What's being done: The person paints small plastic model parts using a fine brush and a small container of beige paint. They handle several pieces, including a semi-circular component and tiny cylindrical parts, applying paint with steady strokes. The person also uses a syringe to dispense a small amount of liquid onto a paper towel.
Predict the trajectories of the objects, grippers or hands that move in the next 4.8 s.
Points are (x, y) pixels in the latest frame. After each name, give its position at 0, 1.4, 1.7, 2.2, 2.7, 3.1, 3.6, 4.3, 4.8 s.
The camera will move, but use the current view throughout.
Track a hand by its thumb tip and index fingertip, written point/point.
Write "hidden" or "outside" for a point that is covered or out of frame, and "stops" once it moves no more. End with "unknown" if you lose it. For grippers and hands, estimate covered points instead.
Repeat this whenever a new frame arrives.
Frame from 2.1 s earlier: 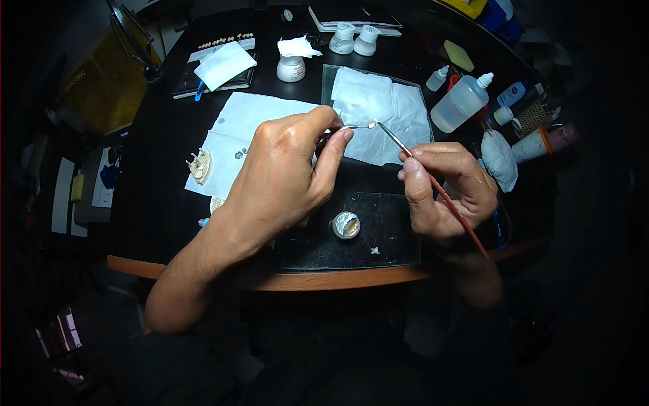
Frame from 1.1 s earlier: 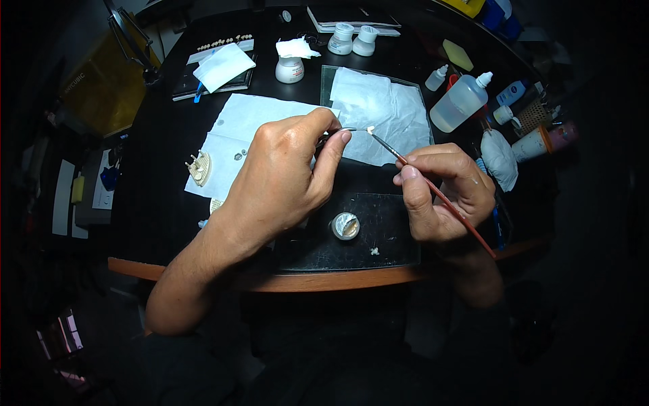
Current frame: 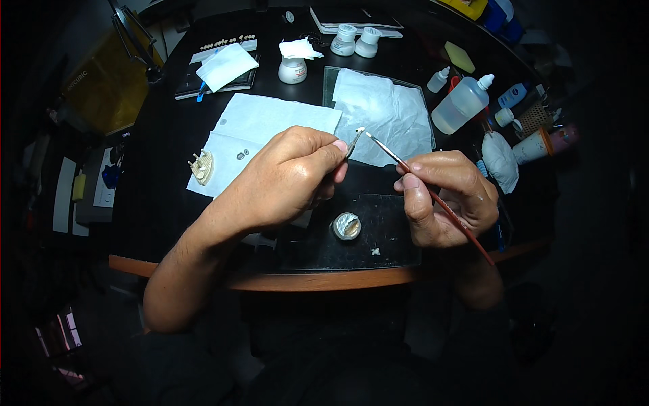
fine brush with red handle: (433, 194) (414, 193) (415, 190) (405, 181) (442, 167) (438, 188) (420, 199) (425, 198) (418, 200)
metal tweezers: (344, 157) (343, 164) (349, 171) (350, 172) (353, 161) (342, 152) (343, 157) (339, 161) (334, 163)
tiny beige tooth-shaped part: (360, 130) (359, 149) (365, 157) (367, 157) (364, 151) (355, 131) stops
left hand: (342, 145)/(334, 185) (319, 199)/(319, 187) (320, 205)/(321, 196) (320, 206)/(320, 198) (346, 166)/(331, 187) (335, 147)/(337, 172) (331, 167)/(330, 176) (338, 146)/(327, 177) (332, 147)/(319, 175)
right hand: (403, 176)/(410, 169) (356, 224)/(375, 207) (354, 223)/(373, 205) (346, 222)/(369, 206) (422, 171)/(418, 164) (425, 179)/(426, 164) (400, 188)/(400, 174) (402, 185)/(406, 169) (395, 188)/(401, 174)

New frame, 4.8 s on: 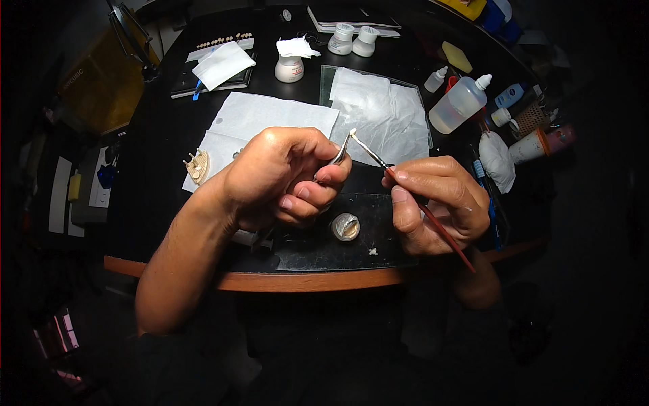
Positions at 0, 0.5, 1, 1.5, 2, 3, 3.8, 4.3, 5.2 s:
fine brush with red handle: (417, 200) (424, 199) (422, 201) (433, 196) (429, 193) (430, 200) (424, 206) (432, 192) (407, 201)
metal tweezers: (333, 162) (335, 161) (332, 162) (337, 156) (348, 143) (346, 152) (323, 153) (316, 154) (312, 157)
tiny beige tooth-shaped part: (352, 132) (355, 132) (353, 134) (356, 124) (364, 127) (360, 130) (342, 126) (338, 116) (337, 132)
left hand: (331, 146)/(317, 174) (332, 144)/(315, 173) (327, 146)/(309, 177) (351, 136)/(343, 179) (352, 141)/(342, 170) (352, 145)/(346, 183) (314, 139)/(293, 169) (315, 127)/(352, 177) (308, 131)/(292, 195)
right hand: (394, 188)/(400, 174) (397, 189)/(407, 173) (399, 191)/(407, 176) (414, 186)/(420, 169) (407, 176)/(412, 164) (408, 185)/(410, 172) (406, 200)/(408, 179) (413, 180)/(415, 161) (384, 193)/(391, 179)

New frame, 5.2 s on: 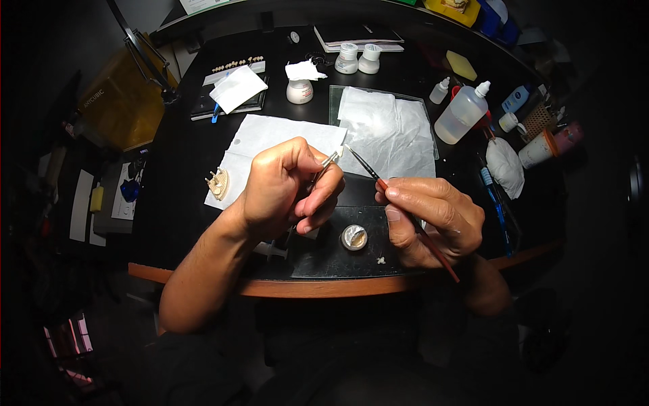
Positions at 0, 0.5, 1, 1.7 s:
fine brush with red handle: (405, 211) (404, 215) (412, 218) (424, 194)
metal tweezers: (318, 175) (319, 176) (317, 176) (301, 154)
tiny beige tooth-shaped part: (340, 151) (341, 154) (337, 156) (320, 125)
left hand: (314, 152)/(301, 208) (314, 153)/(300, 209) (309, 154)/(283, 207) (293, 131)/(293, 189)
right hand: (384, 205)/(388, 192) (385, 208)/(387, 197) (400, 213)/(401, 199) (407, 184)/(405, 169)

